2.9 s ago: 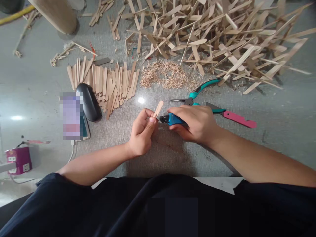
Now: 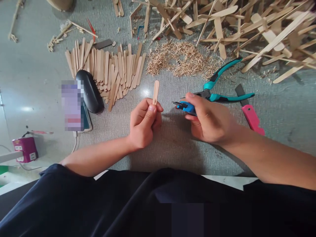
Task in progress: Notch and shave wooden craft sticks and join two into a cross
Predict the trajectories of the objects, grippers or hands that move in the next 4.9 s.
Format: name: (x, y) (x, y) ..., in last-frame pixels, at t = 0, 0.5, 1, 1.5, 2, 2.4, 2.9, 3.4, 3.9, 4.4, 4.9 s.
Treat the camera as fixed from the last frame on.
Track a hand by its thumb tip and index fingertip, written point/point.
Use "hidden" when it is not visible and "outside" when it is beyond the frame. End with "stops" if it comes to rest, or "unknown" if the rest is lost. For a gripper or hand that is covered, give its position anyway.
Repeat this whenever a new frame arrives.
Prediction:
notched wooden craft stick: (156, 93) (157, 94) (159, 95) (160, 95) (159, 95) (158, 96) (157, 96) (157, 96) (157, 95) (156, 95) (165, 99)
blue utility knife: (188, 108) (197, 113) (211, 105) (179, 119) (181, 114) (180, 113) (180, 114) (180, 113) (181, 112) (182, 112) (183, 115)
left hand: (157, 100)/(158, 113) (159, 103)/(160, 115) (159, 103)/(161, 115) (160, 105)/(161, 117) (158, 105)/(159, 116) (155, 104)/(155, 121) (153, 104)/(154, 118) (153, 105)/(154, 118) (153, 105)/(158, 115) (153, 105)/(158, 117) (163, 112)/(162, 123)
right hand: (188, 113)/(192, 94) (189, 122)/(183, 103) (194, 109)/(206, 103) (175, 126)/(168, 108) (173, 121)/(172, 106) (171, 120)/(171, 105) (172, 120)/(168, 104) (172, 120)/(168, 104) (174, 119)/(169, 103) (176, 118)/(169, 102) (177, 122)/(169, 107)

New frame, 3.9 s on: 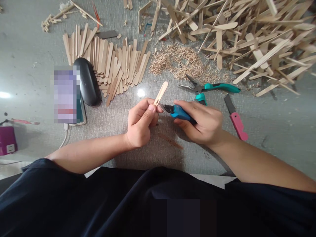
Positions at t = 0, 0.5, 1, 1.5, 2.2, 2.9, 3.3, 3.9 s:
notched wooden craft stick: (161, 93) (161, 93) (169, 98) (162, 91) (162, 92) (165, 93) stops
left hand: (156, 102)/(159, 114) (158, 103)/(159, 115) (166, 110)/(162, 121) (159, 100)/(161, 111) (160, 100)/(162, 114) (159, 104)/(163, 117) (159, 103)/(163, 116) (166, 106)/(161, 118)

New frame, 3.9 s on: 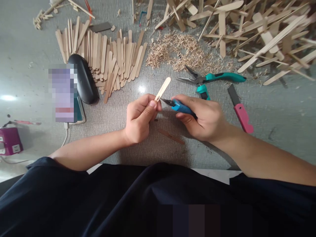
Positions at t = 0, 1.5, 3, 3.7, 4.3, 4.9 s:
left hand: (162, 100)/(159, 113) (159, 93)/(159, 110) (166, 98)/(157, 112) (165, 96)/(154, 111) (164, 99)/(157, 113) (162, 96)/(155, 112)
right hand: (173, 115)/(166, 100) (171, 116)/(169, 97) (177, 115)/(170, 91) (175, 115)/(169, 93) (175, 117)/(169, 96) (173, 116)/(171, 94)

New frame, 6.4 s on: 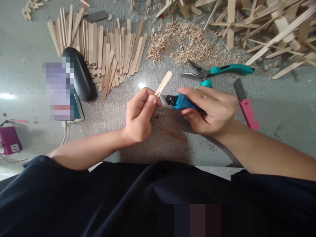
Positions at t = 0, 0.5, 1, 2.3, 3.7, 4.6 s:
notched wooden craft stick: (164, 84) (166, 85) (172, 88) (165, 84) (167, 87) (165, 86)
left hand: (161, 91)/(157, 111) (167, 92)/(158, 109) (171, 95)/(158, 112) (160, 93)/(157, 108) (158, 99)/(160, 111) (158, 99)/(158, 110)
right hand: (180, 114)/(175, 90) (182, 114)/(172, 92) (180, 119)/(169, 97) (179, 115)/(170, 93) (178, 114)/(169, 96) (170, 116)/(174, 91)

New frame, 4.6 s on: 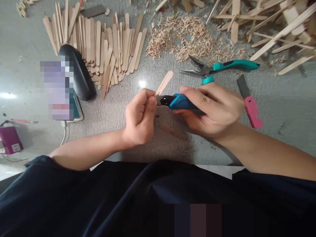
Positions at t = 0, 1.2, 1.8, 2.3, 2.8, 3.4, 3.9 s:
right hand: (171, 114)/(175, 89) (178, 114)/(173, 89) (176, 113)/(172, 89) (174, 112)/(176, 87) (174, 110)/(178, 86) (181, 111)/(174, 88) (181, 111)/(172, 89)

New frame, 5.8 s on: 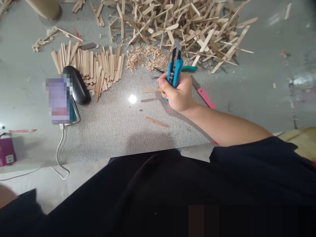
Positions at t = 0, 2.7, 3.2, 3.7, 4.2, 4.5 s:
notched wooden craft stick: (151, 91) (151, 86) (138, 81) stops
blue utility knife: (174, 71) hidden (157, 95) stops

